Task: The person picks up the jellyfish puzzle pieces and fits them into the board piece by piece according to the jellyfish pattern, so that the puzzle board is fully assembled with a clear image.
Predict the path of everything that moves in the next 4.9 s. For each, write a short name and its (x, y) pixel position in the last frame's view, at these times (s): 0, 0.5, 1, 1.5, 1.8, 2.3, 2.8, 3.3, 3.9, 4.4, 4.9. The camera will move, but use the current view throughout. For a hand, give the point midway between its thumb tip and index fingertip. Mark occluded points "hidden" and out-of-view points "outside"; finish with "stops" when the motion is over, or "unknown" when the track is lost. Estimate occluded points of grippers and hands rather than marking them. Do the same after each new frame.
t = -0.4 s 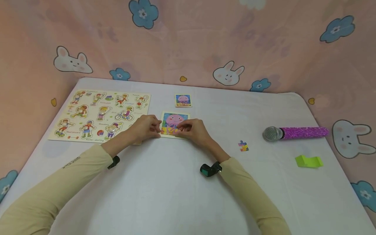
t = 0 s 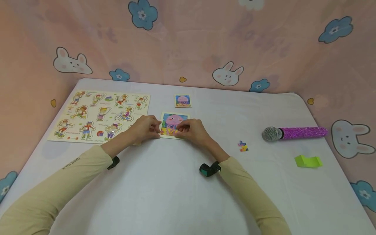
blue, purple and yellow jigsaw piece: (243, 146) (243, 146) (243, 146) (243, 146) (243, 146) (243, 146) (243, 146) (241, 145) (241, 144) (236, 141) (225, 137)
right hand: (182, 132) (182, 130) (180, 129) (190, 126) (203, 128) (235, 133) (252, 143) (250, 144) (250, 144) (246, 142) (235, 138)

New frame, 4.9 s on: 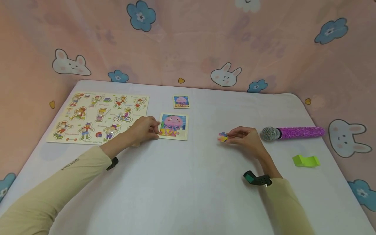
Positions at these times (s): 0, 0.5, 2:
blue, purple and yellow jigsaw piece: (223, 137) (211, 133) (185, 132)
right hand: (233, 138) (222, 134) (195, 132)

